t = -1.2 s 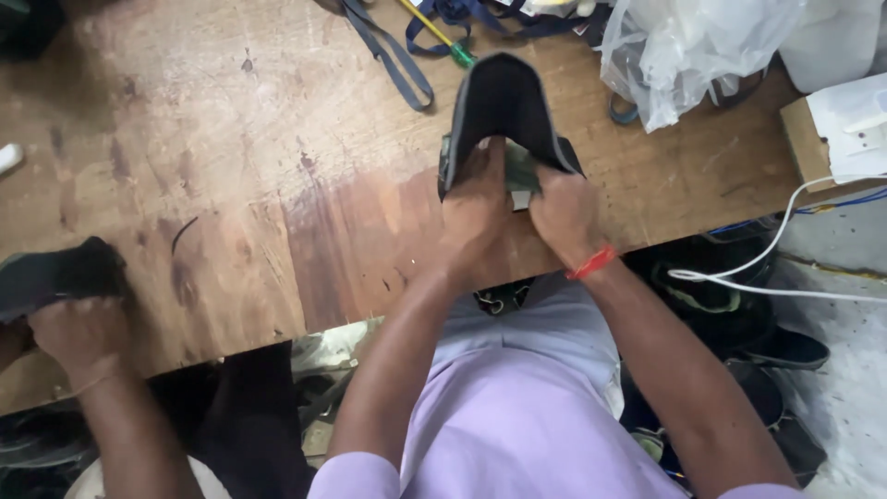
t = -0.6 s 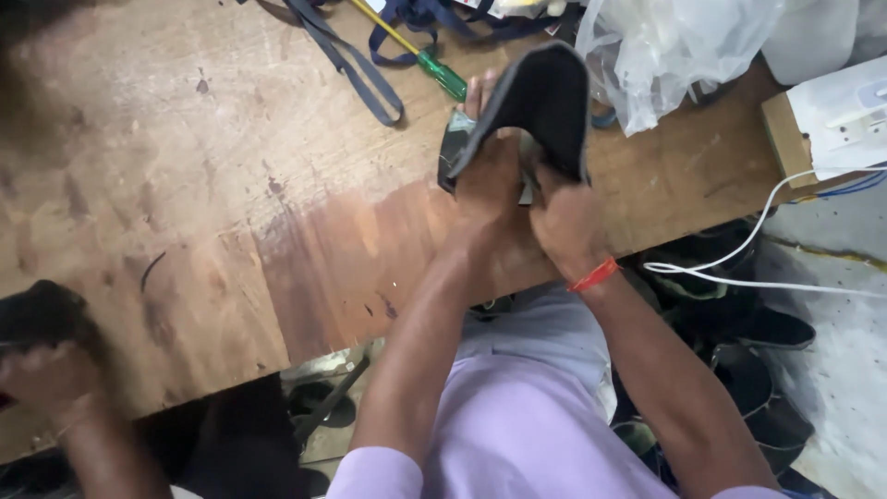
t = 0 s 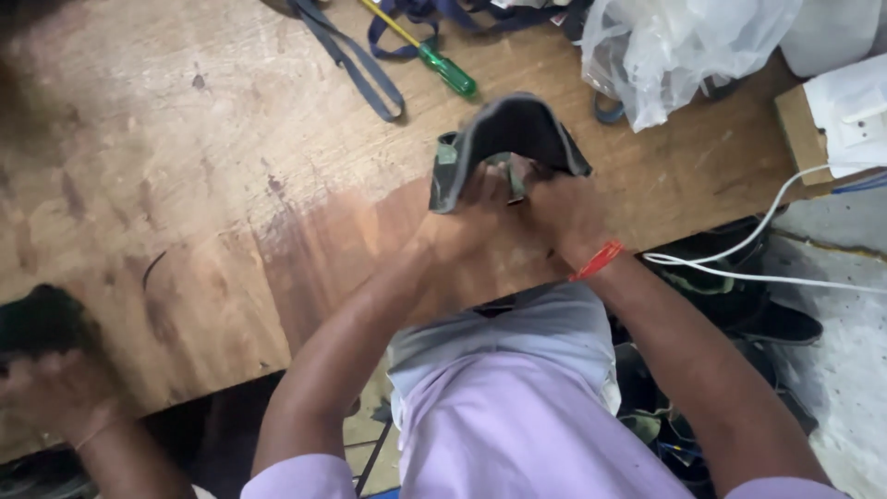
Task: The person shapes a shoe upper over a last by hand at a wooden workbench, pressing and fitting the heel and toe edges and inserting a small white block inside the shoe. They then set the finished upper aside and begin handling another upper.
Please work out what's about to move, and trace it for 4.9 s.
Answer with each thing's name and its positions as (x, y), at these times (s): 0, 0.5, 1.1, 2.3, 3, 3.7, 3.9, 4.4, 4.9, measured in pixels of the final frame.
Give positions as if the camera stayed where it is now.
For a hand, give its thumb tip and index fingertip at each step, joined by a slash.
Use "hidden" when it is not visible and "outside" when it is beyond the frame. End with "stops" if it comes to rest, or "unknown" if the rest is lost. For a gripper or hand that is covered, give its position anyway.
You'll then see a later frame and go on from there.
black and green shoe upper: (510, 144) (506, 141) (511, 149) (507, 162) (474, 142) (561, 154) (559, 156) (513, 172) (275, 196)
left hand: (489, 200)/(503, 170) (498, 175)/(504, 164) (485, 204)/(498, 179) (492, 274)/(520, 259) (433, 177)/(427, 181) (489, 256)/(473, 208) (501, 271)/(487, 227) (487, 291)/(467, 253) (442, 265)/(420, 233)
right hand: (528, 181)/(525, 169) (526, 194)/(515, 170) (539, 197)/(522, 174) (482, 205)/(478, 163) (461, 227)/(481, 157) (594, 238)/(582, 186) (603, 247)/(579, 198) (582, 178)/(531, 153) (324, 215)/(296, 185)

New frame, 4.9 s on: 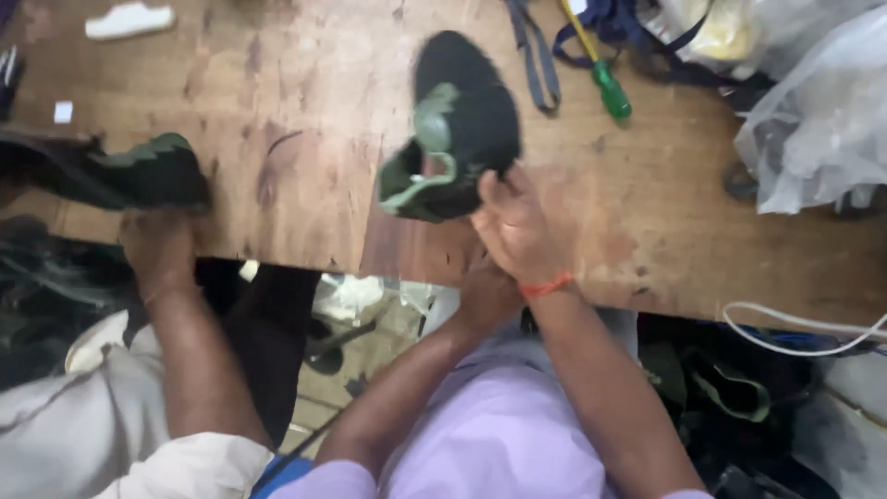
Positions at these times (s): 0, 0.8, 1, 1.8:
black and green shoe upper: (457, 133) (387, 152) (390, 147) (391, 143)
right hand: (491, 168)/(477, 132) (420, 193)/(417, 181) stops

